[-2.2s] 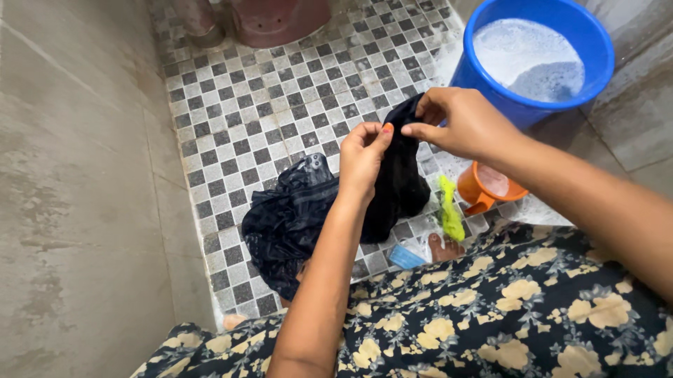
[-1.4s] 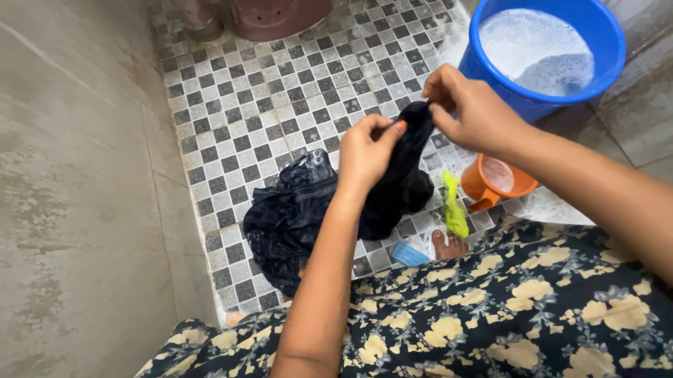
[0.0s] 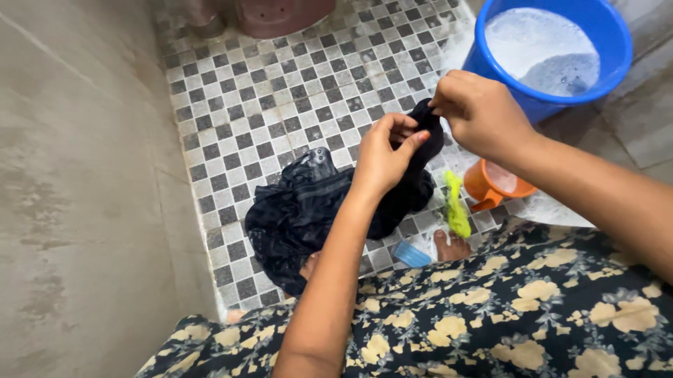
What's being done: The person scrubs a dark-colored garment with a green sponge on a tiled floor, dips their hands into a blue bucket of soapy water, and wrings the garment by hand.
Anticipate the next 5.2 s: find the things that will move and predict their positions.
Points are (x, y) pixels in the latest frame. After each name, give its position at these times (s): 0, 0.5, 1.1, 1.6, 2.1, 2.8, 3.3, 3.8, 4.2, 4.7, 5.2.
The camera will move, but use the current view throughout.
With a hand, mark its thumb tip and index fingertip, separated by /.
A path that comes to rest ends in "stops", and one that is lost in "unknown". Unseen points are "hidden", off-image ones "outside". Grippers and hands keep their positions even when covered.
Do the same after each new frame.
dark navy garment: (331, 208) (337, 206) (324, 208) (327, 205) (323, 206) (319, 205) (366, 206) (371, 201) (372, 199) (374, 198) (367, 195)
left hand: (425, 130)/(415, 124) (416, 125)/(407, 129) (384, 114)/(383, 119) (380, 115)/(379, 121) (402, 119)/(399, 113) (400, 102)/(393, 100) outside/(365, 25) (412, 35)/(409, 36) (390, 113)/(390, 88) (388, 103)/(386, 93) (409, 8)/(407, 4)
right hand: (443, 111)/(440, 103) (433, 110)/(436, 101) (446, 93)/(440, 81) (410, 138)/(410, 133) (427, 100)/(429, 100) (442, 70)/(450, 76) (411, 90)/(402, 70) (422, 44)/(431, 41) (443, 58)/(426, 56) (443, 67)/(416, 66) (418, 38)/(417, 21)

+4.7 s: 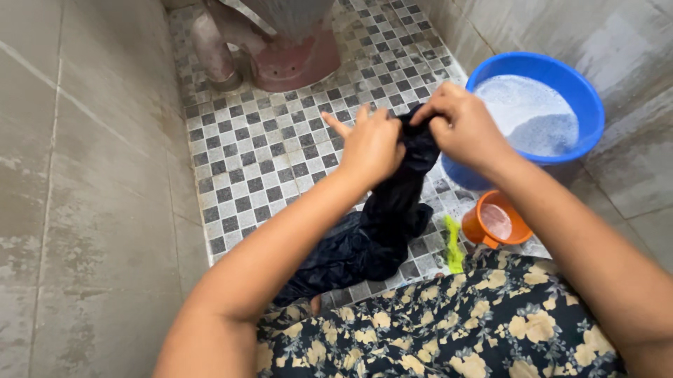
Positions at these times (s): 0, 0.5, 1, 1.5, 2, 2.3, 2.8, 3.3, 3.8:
dark navy garment: (379, 229) (373, 225) (377, 216) (378, 223) (384, 228) (377, 227) (378, 226) (370, 244) (378, 243)
left hand: (394, 147)/(392, 139) (411, 78)/(410, 74) (361, 93)/(371, 78) (421, 124)/(410, 120) (427, 134)/(416, 122) (410, 122)/(406, 121) (396, 103)/(398, 106) (412, 150)/(409, 150) (397, 154)/(393, 160)
right hand: (440, 121)/(417, 120) (418, 100)/(418, 86) (467, 78)/(461, 78) (449, 93)/(445, 89) (449, 94)/(448, 88) (448, 120)/(439, 107) (439, 123)/(419, 113) (415, 192)/(413, 189) (410, 147)/(393, 171)

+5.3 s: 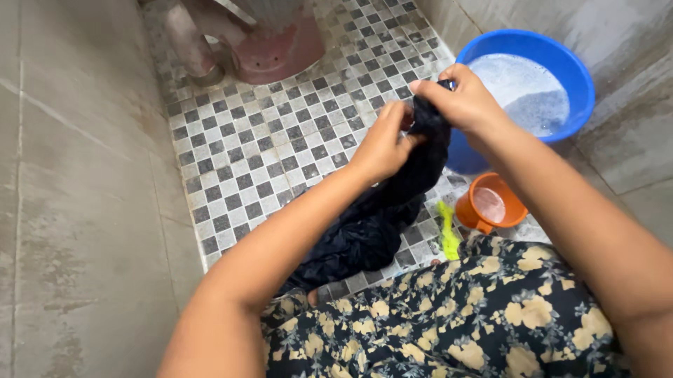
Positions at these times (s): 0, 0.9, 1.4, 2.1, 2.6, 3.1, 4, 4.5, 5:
dark navy garment: (379, 215) (379, 213) (359, 187) (329, 118) (350, 187) (353, 172) (372, 156) (382, 156) (383, 164)
left hand: (421, 144)/(408, 116) (380, 122)/(380, 123) (346, 236)/(319, 214) (220, 99)/(209, 91) (393, 279)/(393, 245) (321, 177)/(305, 159) (355, 142)/(343, 135) (351, 124)/(346, 112) (358, 151)/(357, 141)
right hand: (420, 89)/(436, 86) (403, 116)/(421, 61) (431, 81)/(428, 79) unknown

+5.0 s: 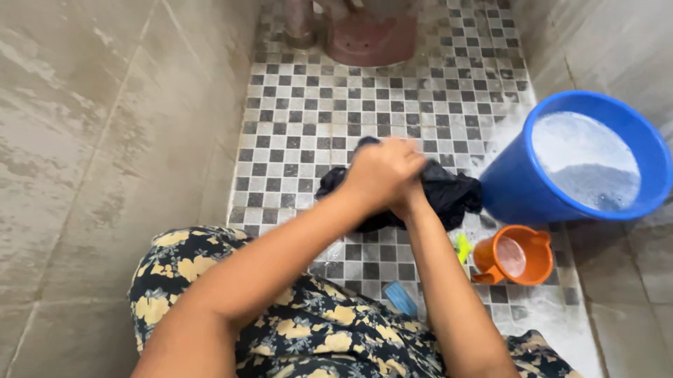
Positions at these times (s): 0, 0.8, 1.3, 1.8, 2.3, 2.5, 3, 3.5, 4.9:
dark navy garment: (426, 194) (381, 183) (387, 161) (382, 190) (381, 187) (370, 170) (404, 186) (387, 191) (370, 196)
left hand: (411, 174)/(415, 165) (427, 236)/(433, 214) (438, 235)/(442, 212) (458, 272)/(467, 253) (460, 233)/(461, 213) (405, 175)/(404, 169) (398, 177)/(395, 174) (426, 241)/(430, 227) (410, 249)/(406, 229)
right hand: (381, 168)/(373, 167) (369, 190)/(366, 191) (390, 162)/(386, 164) (379, 190)/(378, 192) (381, 174)/(380, 177) (385, 165)/(386, 167) (380, 177)/(385, 179) (378, 170)/(381, 167) (411, 165)/(415, 158)

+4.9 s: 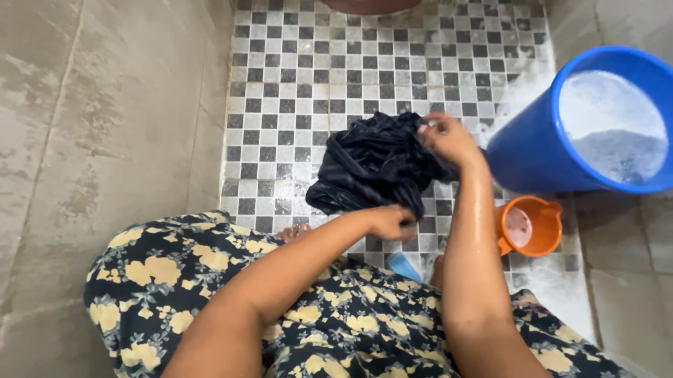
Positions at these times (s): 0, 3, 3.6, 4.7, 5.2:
dark navy garment: (379, 166) outside (390, 115) (391, 119) (367, 130)
orange plastic mug: (528, 226) (528, 226) (515, 225) (471, 168) (550, 120)
left hand: (420, 223)/(416, 202) outside (308, 165)/(308, 154) (360, 145)/(363, 148) (296, 161)/(296, 154)
right hand: (424, 133)/(428, 125) outside (479, 231)/(493, 234) (474, 208)/(465, 206) (503, 163)/(509, 156)

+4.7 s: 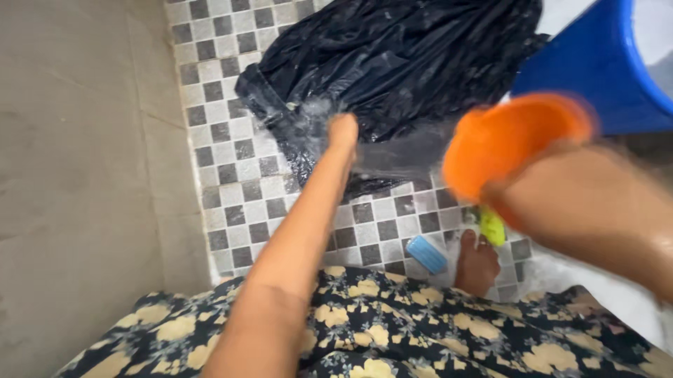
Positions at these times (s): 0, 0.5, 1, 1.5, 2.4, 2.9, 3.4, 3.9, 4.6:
dark navy garment: (384, 73) (359, 104) (376, 107) (365, 94) (340, 86) (335, 93) (340, 96) (366, 102) (374, 108)
orange plastic mug: (513, 152) (620, 56) hidden hidden hidden hidden hidden hidden hidden
blue soap bar: (427, 254) (427, 254) (406, 241) (330, 139) (260, 151) (271, 190) (274, 181) (344, 146) (353, 173)
left hand: (352, 118)/(356, 119) (278, 166)/(276, 153) (307, 210)/(313, 186) (293, 214)/(297, 202) (290, 224)/(288, 218) (293, 226)/(293, 221) (286, 228)/(283, 215) (295, 219)/(298, 201) (299, 216)/(302, 214)
right hand: (534, 225)/(516, 218) (553, 133)/(563, 122) (422, 254)/(403, 235) (337, 164)/(327, 147) (274, 163)/(254, 151) (288, 196)/(265, 192) (285, 186)/(266, 176) (340, 157)/(340, 145) (312, 187)/(305, 179)

